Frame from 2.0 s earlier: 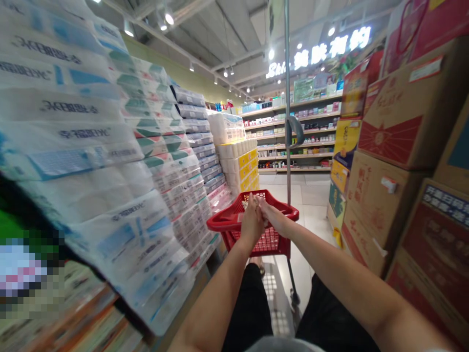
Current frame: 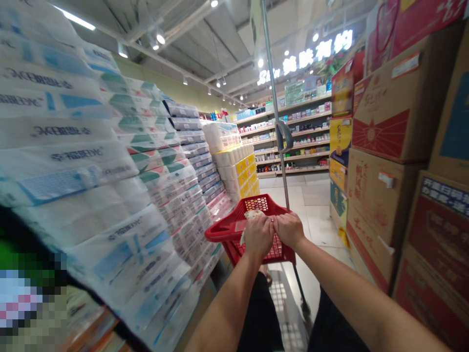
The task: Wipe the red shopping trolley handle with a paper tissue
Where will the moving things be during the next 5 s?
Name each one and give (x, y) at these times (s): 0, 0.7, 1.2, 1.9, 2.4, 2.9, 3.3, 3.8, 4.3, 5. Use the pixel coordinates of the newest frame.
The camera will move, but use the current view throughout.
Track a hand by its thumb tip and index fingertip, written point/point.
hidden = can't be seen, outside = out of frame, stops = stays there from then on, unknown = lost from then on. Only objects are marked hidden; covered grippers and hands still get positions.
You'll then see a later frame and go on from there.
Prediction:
crumpled paper tissue: (253, 215) (246, 218) (250, 215) (250, 214) (255, 211) (256, 236) (247, 214) (257, 226) (258, 229) (259, 233)
left hand: (272, 222)/(273, 221) (265, 220)/(264, 217) (263, 216)/(261, 215) (265, 217)/(262, 214) (261, 212)/(258, 209) (261, 214)/(259, 216) (262, 226)/(260, 217) (258, 218)/(257, 213) (257, 217)/(256, 215) (258, 225)/(257, 218)
right hand: (275, 217)/(277, 225) (273, 220)/(275, 226) (275, 224)/(272, 220) (276, 225)/(273, 220) (276, 223)/(273, 218) (278, 223)/(275, 218) (280, 224)/(277, 219) (280, 223)/(277, 218) (281, 224)/(278, 218) (286, 224)/(281, 218)

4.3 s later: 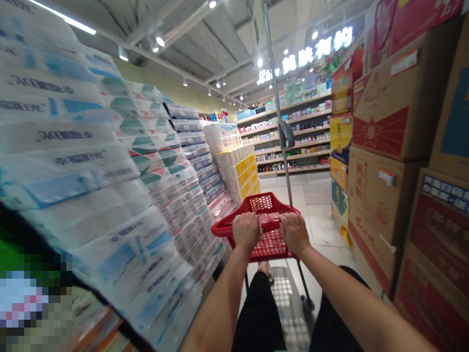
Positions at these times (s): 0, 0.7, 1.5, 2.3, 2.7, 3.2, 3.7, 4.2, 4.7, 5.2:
crumpled paper tissue: (259, 229) (260, 232) (257, 234) (250, 234) (248, 236) (243, 235) (238, 237) (237, 238) (240, 235) (243, 238)
left hand: (257, 217)/(256, 215) (258, 225)/(258, 217) (250, 220)/(250, 214) (243, 225)/(243, 216) (241, 221)/(242, 221) (237, 223)/(237, 226) (230, 224)/(232, 227) (230, 228)/(232, 228) (238, 233)/(237, 225) (240, 233)/(238, 224)

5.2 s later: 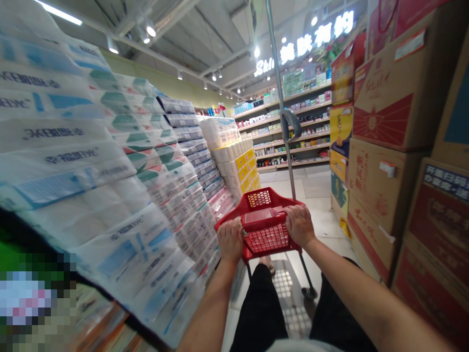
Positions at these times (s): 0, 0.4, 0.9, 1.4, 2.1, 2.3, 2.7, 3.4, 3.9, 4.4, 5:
crumpled paper tissue: (243, 233) (244, 234) (246, 234) (247, 233) (250, 229) (251, 229) (252, 229) (254, 221) (256, 219) (258, 213) (244, 212)
left hand: (240, 228)/(238, 219) (238, 219)/(238, 223) (239, 217)/(239, 223) (241, 217)/(241, 218) (246, 215)/(244, 214) (249, 220)/(247, 211) (249, 213)/(246, 213) (253, 219)/(253, 211) (258, 217)/(256, 211) (262, 216)/(256, 207) (268, 215)/(262, 202)

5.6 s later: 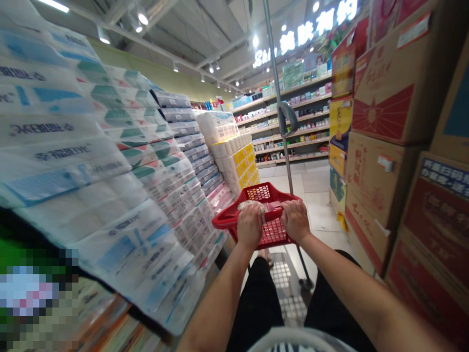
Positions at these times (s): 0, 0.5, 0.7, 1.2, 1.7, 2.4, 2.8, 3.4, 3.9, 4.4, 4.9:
crumpled paper tissue: (250, 205) (251, 205) (253, 205) (253, 204) (256, 203) (260, 203) (262, 204) (262, 204) (262, 205) (259, 206) (263, 226)
left hand: (260, 215)/(261, 206) (263, 216)/(262, 210) (264, 213)/(263, 204) (258, 212)/(260, 204) (264, 208)/(264, 206) (272, 209)/(272, 206) (280, 214)/(280, 206) (278, 217)/(278, 207) (275, 218)/(278, 208) (268, 213)/(269, 207) (264, 211)/(262, 209)

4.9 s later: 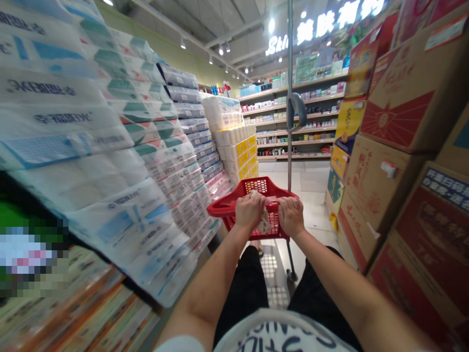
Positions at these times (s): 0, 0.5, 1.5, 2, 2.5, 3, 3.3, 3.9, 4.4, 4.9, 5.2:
crumpled paper tissue: (262, 216) (262, 215) (258, 213) (256, 212) (251, 209) (246, 210) (245, 216) (241, 217) (238, 213) (233, 212) (234, 220)
left hand: (264, 202)/(262, 200) (263, 205)/(262, 199) (256, 206)/(257, 199) (253, 206)/(252, 201) (252, 210)/(253, 201) (247, 212)/(249, 202) (238, 208)/(240, 201) (238, 211)/(241, 201) (239, 214)/(238, 203) (233, 212)/(234, 204) (229, 205)/(229, 209)

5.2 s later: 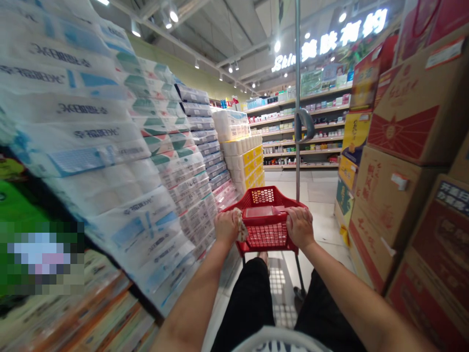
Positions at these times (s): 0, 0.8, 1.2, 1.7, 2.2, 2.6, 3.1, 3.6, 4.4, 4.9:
crumpled paper tissue: (240, 229) (238, 226) (238, 225) (240, 221) (241, 224) (244, 224) (256, 211) (261, 214) (259, 218) (262, 218)
left hand: (236, 213)/(236, 217) (234, 215)/(234, 219) (233, 215)/(234, 220) (240, 215)/(238, 215) (240, 221)/(238, 217) (242, 217)/(239, 219) (246, 202)/(255, 203) (250, 201)/(250, 201) (252, 205)/(252, 211) (253, 204)/(252, 211)
right hand: (289, 218)/(285, 210) (289, 216)/(285, 211) (289, 216)/(284, 210) (291, 215)/(287, 209) (293, 218)/(289, 213) (294, 219)/(289, 213) (257, 224)/(258, 200) (262, 218)/(262, 211) (259, 225)/(254, 213) (261, 221)/(259, 211)

